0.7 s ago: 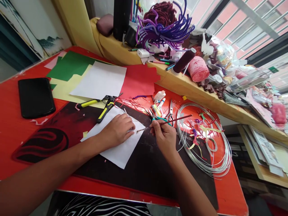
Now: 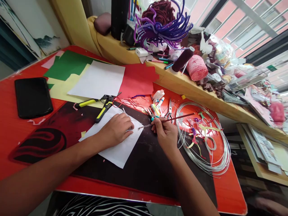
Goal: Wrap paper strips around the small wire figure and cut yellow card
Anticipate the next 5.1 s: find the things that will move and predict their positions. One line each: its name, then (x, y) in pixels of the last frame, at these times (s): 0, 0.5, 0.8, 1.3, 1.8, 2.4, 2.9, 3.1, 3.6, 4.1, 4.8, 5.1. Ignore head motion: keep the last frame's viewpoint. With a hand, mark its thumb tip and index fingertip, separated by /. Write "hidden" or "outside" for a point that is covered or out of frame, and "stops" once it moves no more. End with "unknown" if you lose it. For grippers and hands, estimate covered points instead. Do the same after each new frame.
red-handled paintbrush: (167, 121) (167, 125) (164, 124) (160, 123) (166, 123) (169, 120) (165, 118) (161, 118) (161, 119) (163, 120) (165, 124) (164, 124)
left hand: (133, 131)/(131, 130) (132, 131)/(131, 130) (132, 130)/(131, 130) (132, 130)/(131, 131) (132, 129)/(131, 130) (133, 129)/(131, 130) (133, 129)/(131, 131) (133, 128)/(131, 131) (133, 128)/(131, 131) (132, 128)/(131, 131) (134, 130)/(133, 132) (136, 123)/(137, 123)
right hand: (155, 118)/(151, 125) (156, 122)/(153, 130) (153, 122)/(150, 130) (148, 121)/(145, 129) (155, 121)/(152, 128) (158, 116)/(154, 123) (153, 115)/(149, 122) (151, 115)/(148, 122) (151, 116)/(148, 123) (151, 118)/(148, 125) (154, 121)/(150, 127) (152, 122)/(148, 129)

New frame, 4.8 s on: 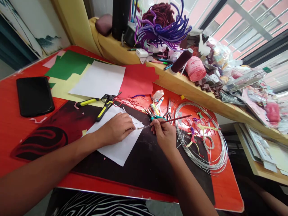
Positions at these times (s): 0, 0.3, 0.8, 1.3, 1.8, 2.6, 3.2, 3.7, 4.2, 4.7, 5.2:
red-handled paintbrush: (164, 122) (164, 123) (164, 125) (162, 123) (158, 123) (166, 125) (171, 123) (200, 91) (186, 78) (185, 76) (177, 80)
left hand: (134, 129)/(133, 131) (136, 122)/(137, 122) (140, 123)/(138, 125) (140, 123)/(137, 126) (141, 123)/(137, 125) (137, 123)/(138, 125) (137, 122)/(138, 126) (139, 122)/(138, 126) stops
right hand: (154, 119)/(150, 126) (152, 121)/(148, 127) (152, 122)/(149, 128) (149, 120)/(145, 126) (145, 120)/(142, 129) (154, 122)/(150, 129) (161, 119)/(157, 126) (186, 87)/(178, 95) (179, 74)/(173, 82) (176, 75)/(172, 84) (165, 80)/(164, 86)

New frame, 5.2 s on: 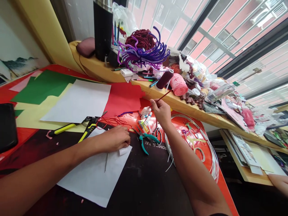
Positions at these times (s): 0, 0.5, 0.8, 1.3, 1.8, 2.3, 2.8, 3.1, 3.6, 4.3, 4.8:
red-handled paintbrush: (162, 98) (157, 102) stops
small white paper strip: (124, 151) (124, 151) (123, 150) (120, 147) (127, 156) (127, 159) (129, 157) (131, 155) (122, 164) stops
small wire figure: (107, 157) (107, 157) (107, 157) (107, 157) (107, 157) (107, 157) (107, 157) (107, 157) (115, 151) (122, 159) (124, 163)
left hand: (127, 144)/(127, 147) (123, 151)/(126, 150) (117, 153)/(127, 151) (122, 153)/(121, 143) (124, 165)/(123, 152) (124, 169)/(123, 158) (116, 149)/(113, 145) (107, 145)/(106, 142) (110, 143)/(111, 145) (117, 150)/(119, 151) (120, 156)/(121, 156)
right hand: (150, 99)/(150, 103) (153, 114)/(152, 118) (142, 138)/(139, 141) (134, 155)/(132, 152) (132, 160)/(130, 155) (130, 163)/(126, 163) (134, 159)/(134, 160) (135, 158)/(135, 158) (126, 165)/(127, 165) stops

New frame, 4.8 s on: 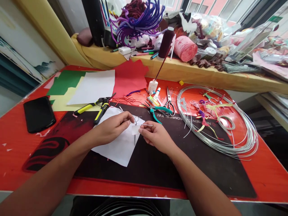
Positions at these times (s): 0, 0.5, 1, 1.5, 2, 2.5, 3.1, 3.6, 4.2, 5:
left hand: (131, 121)/(133, 123) (137, 130)/(135, 125) (137, 128)/(134, 127) (137, 128)/(135, 127) (136, 128)/(135, 127) (137, 128)/(135, 127) (136, 125)/(134, 123) (138, 127)/(136, 125) (139, 127)/(136, 125) (139, 126)/(136, 128)

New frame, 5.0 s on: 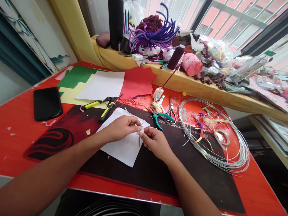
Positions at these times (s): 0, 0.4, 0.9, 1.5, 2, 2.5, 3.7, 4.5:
right hand: (136, 134)/(140, 137) (139, 131)/(141, 135) (138, 132)/(142, 136) (138, 132)/(141, 137) (141, 129)/(144, 133) (143, 130)/(142, 129) (140, 132)/(137, 137) (138, 135)/(136, 140)

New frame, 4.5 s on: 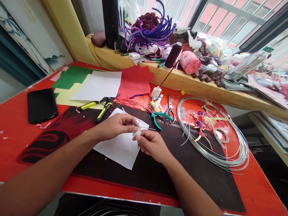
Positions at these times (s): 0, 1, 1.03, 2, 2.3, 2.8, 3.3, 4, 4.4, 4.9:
small white paper strip: (137, 133) (136, 130) (136, 130) (139, 137) (140, 138) (139, 139) (141, 131) (144, 125) (144, 125) (142, 129)
small wire figure: (137, 130) (136, 129) (136, 129) (139, 136) (139, 136) (139, 137) (141, 132) (143, 127) (142, 126) (140, 129)
left hand: (140, 130)/(137, 130) (139, 126)/(134, 126) (139, 126)/(134, 126) (140, 133)/(138, 134) (140, 133)/(137, 133) (139, 135)/(137, 134) (140, 128)/(146, 117) (145, 131)/(141, 127) stops
right hand: (135, 135)/(133, 141) (141, 131)/(133, 141) (141, 131)/(132, 141) (143, 131)/(136, 143) (142, 135)/(138, 143) (140, 138)/(134, 142) (140, 134)/(139, 137) (141, 128)/(142, 133) (140, 129)/(141, 134) (137, 130)/(138, 136)

